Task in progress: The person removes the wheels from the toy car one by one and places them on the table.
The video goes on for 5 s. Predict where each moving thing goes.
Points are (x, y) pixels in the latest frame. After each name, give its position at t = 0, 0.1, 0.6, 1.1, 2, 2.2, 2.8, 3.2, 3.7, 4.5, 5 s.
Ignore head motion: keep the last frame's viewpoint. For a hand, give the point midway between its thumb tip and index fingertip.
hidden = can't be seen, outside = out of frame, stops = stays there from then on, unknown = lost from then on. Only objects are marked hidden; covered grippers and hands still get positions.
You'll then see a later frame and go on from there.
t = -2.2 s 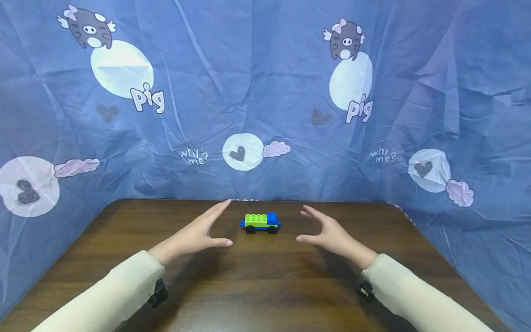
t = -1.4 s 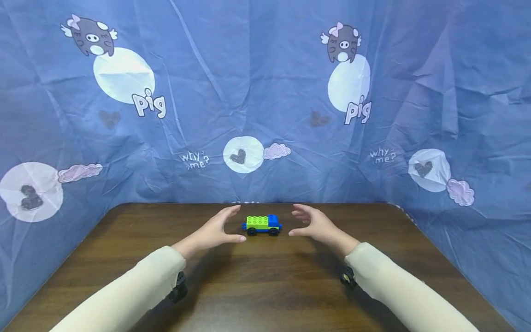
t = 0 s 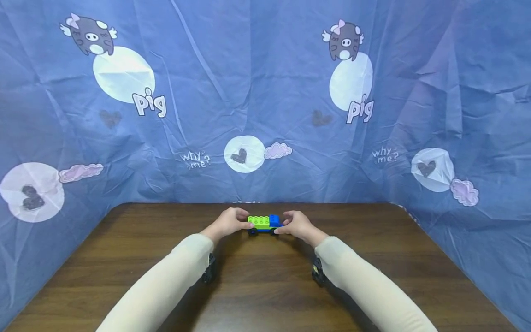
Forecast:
green and blue toy block car: (264, 223) (264, 224) (263, 223) (263, 220) (263, 213) (263, 211) (263, 213) (262, 215) (256, 220) (251, 228) (251, 227)
black toy wheel: (274, 231) (274, 232) (274, 233) (274, 229) (276, 222) (277, 220) (278, 222) (277, 225) (272, 227) (268, 224) (265, 218)
black toy wheel: (253, 231) (253, 232) (253, 232) (253, 229) (253, 222) (253, 221) (252, 225) (251, 229) (245, 234) (247, 245) (246, 242)
left hand: (249, 217) (249, 217) (250, 219) (249, 216) (252, 209) (252, 207) (251, 209) (250, 212) (257, 214) (262, 213) (260, 207)
right hand: (276, 219) (275, 220) (273, 221) (273, 218) (275, 210) (275, 208) (275, 208) (275, 210) (270, 212) stops

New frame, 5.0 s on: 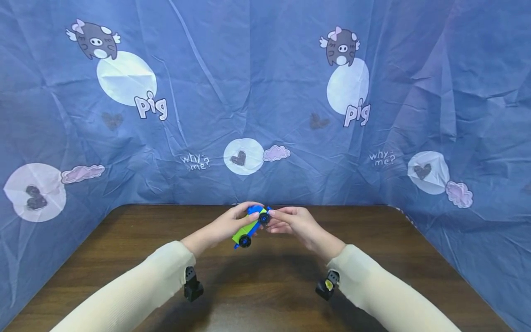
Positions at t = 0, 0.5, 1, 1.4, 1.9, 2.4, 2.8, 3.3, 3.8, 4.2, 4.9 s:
black toy wheel: (264, 219) (265, 219) (265, 218) (264, 219) (264, 219) (265, 221) (265, 217) (266, 217) (269, 216) (274, 212) (285, 211)
right hand: (266, 212) (262, 218) (259, 222) (259, 223) (260, 223) (260, 224) (260, 219) (264, 213) (267, 210) (274, 208) (283, 207)

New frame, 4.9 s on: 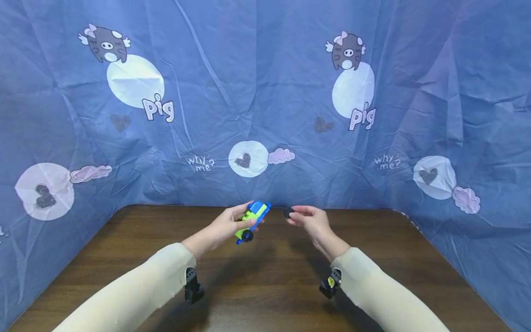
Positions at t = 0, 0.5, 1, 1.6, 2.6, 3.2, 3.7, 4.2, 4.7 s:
black toy wheel: (289, 213) (288, 214) (292, 219) (295, 230) (292, 231) (292, 231) hidden hidden hidden
left hand: (254, 209) (252, 211) (251, 212) (253, 212) (258, 211) (260, 217) stops
right hand: (287, 209) (288, 211) (290, 215) (295, 225) (294, 226) (289, 221) (273, 228) (256, 238) (253, 237)

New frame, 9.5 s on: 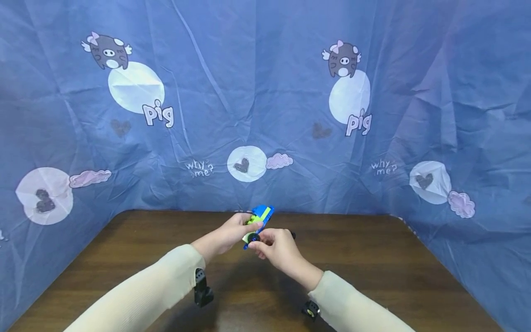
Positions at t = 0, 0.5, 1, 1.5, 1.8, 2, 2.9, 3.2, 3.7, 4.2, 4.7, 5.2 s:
black toy wheel: (254, 239) (255, 239) (256, 237) (261, 228) (266, 225) (268, 224) (292, 220) (298, 222) (302, 229) (304, 235) stops
right hand: (249, 241) (252, 241) (251, 239) (257, 230) (263, 225) (266, 222) (289, 218) (296, 219) (300, 227) (302, 231) stops

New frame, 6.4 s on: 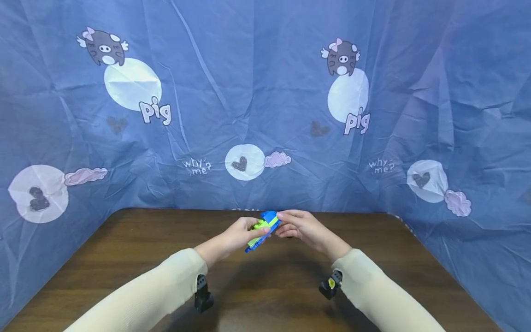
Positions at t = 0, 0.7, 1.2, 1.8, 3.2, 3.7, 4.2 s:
green and blue toy block car: (262, 231) (261, 227) (265, 214) (263, 216) (258, 222) (258, 228) (258, 233)
left hand: (267, 227) (264, 222) (254, 213) (250, 213) (247, 211) (248, 213) (250, 215)
right hand: (274, 214) (272, 213) (277, 207) (278, 209) (268, 222) (261, 230) (256, 236)

